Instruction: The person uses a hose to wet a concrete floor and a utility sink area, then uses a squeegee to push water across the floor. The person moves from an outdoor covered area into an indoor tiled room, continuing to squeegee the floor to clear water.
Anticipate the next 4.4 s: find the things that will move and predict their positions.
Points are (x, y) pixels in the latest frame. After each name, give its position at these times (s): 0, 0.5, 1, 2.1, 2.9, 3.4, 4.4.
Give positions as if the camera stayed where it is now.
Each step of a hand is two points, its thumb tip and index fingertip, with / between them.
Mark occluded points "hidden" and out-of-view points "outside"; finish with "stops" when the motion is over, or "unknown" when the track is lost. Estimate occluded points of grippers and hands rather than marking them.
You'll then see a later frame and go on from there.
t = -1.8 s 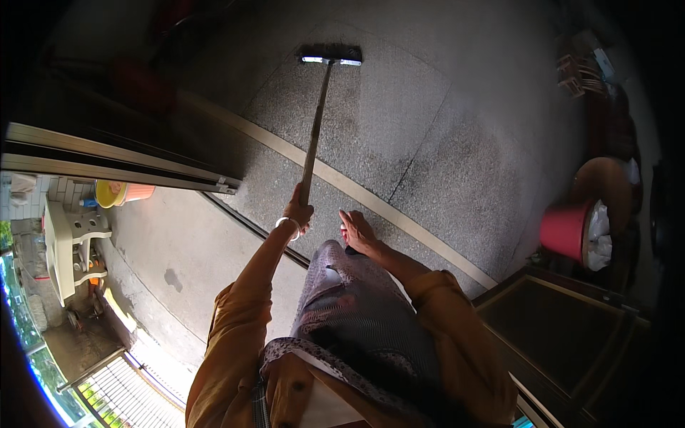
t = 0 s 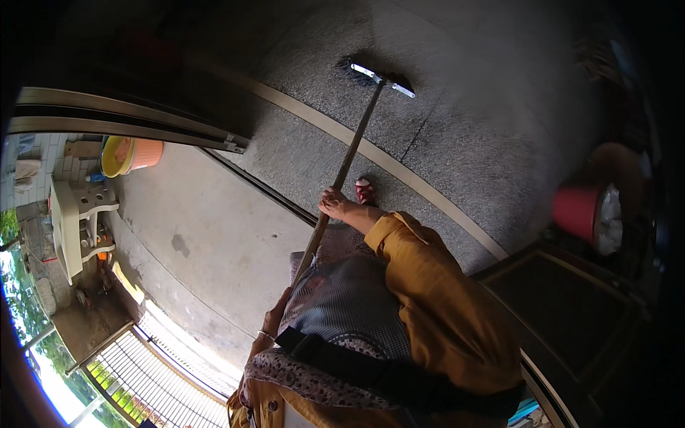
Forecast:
wooden-handled flat mop: (346, 167) (316, 242) (364, 168) (345, 219) (424, 136) (422, 137) (317, 124)
left hand: (292, 315)/(285, 289) (245, 377)/(240, 354) (301, 275)/(302, 246) (264, 337)/(264, 316) (347, 227)/(351, 198) (350, 228)/(353, 195) (202, 227)/(194, 211)
right hand: (324, 210)/(326, 210) (288, 283)/(286, 283) (352, 185)/(353, 183) (311, 262)/(313, 260) (394, 166)/(397, 163) (395, 170)/(394, 166) (288, 162)/(284, 160)

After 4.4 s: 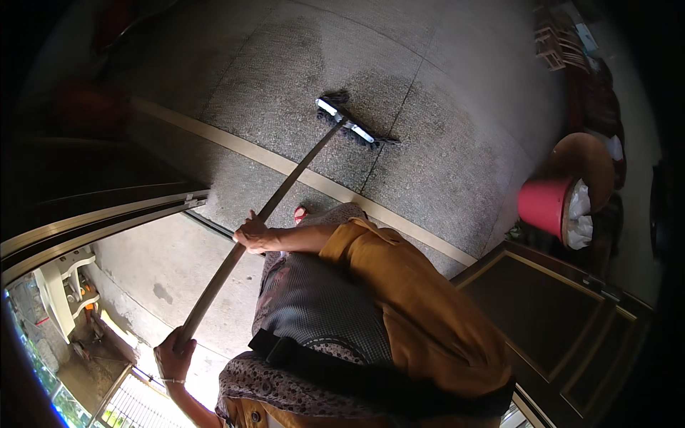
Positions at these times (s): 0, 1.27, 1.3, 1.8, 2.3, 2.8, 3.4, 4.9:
wooden-handled flat mop: (268, 210) (422, 90) (428, 93) (452, 116) (392, 41) (417, 37) (523, 83) (567, 93)
left hand: (194, 343)/(182, 329) (384, 61)/(367, 54) (394, 63)/(376, 56) (440, 75)/(425, 68) outside outside (532, 29)/(526, 22) (582, 60)/(578, 55)
right hand: (248, 242)/(244, 241) (408, 103)/(411, 101) (415, 107)/(418, 106) (446, 139)/(448, 137) (349, 55)/(351, 49) (379, 40)/(377, 35) (501, 91)/(504, 90) (549, 96)/(551, 97)

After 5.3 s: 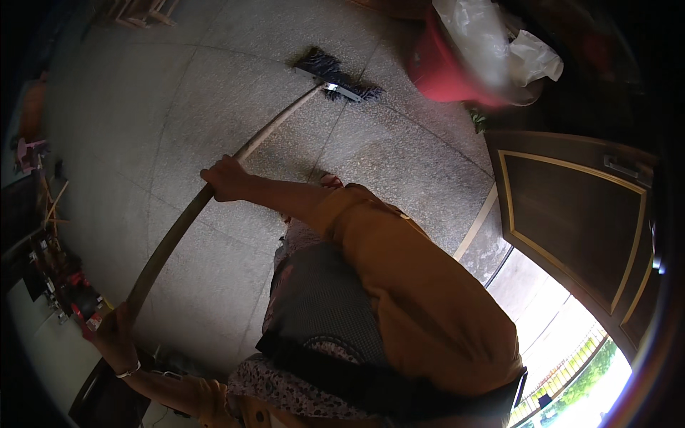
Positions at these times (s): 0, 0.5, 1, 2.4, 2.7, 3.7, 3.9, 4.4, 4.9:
wooden-handled flat mop: (214, 184) (273, 180) (405, 180) (172, 285) (208, 281) (220, 217) (150, 205) (101, 204) (119, 167)
left hand: (120, 307)/(119, 311) (143, 262)/(136, 259) (344, 191)/(317, 186) (115, 371)/(119, 378) (110, 346)/(111, 349) (107, 205)/(110, 225) (47, 228)/(51, 232) (31, 306)/(34, 300) (27, 272)/(35, 271)
right hand: (219, 191)/(216, 184) (282, 176)/(282, 168) (410, 172)/(413, 171) (181, 283)/(178, 279) (219, 273)/(218, 268) (259, 209)/(259, 206) (173, 206)/(171, 200) (106, 216)/(107, 215) (133, 177)/(131, 173)

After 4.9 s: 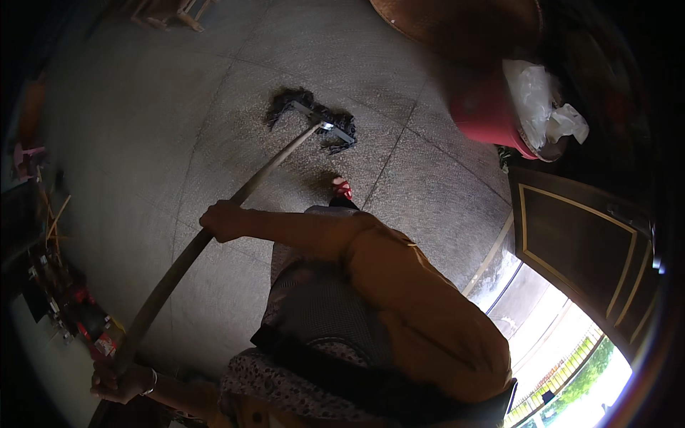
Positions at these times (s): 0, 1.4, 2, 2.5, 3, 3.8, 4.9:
wooden-handled flat mop: (212, 228) (182, 141) (198, 59) outside outside (178, 8) (113, 133)
left hand: (94, 384)/(108, 380) (38, 289)/(52, 285) (42, 122)/(49, 133) outside outside (60, 60)/(67, 61) (15, 236)/(19, 232)
right hand: (219, 232)/(214, 226) (191, 156)/(188, 153) (212, 78)/(210, 73) (338, 14)/(337, 10) (288, 22)/(289, 18) (200, 30)/(197, 27) (130, 148)/(127, 146)

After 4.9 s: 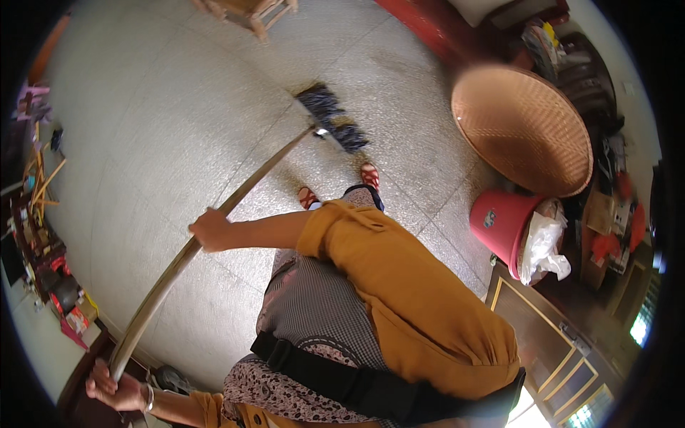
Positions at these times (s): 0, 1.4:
wooden-handled flat mop: (199, 241) (296, 33)
left hand: (92, 388)/(99, 387) outside
right hand: (208, 241)/(202, 235) (327, 65)/(326, 61)

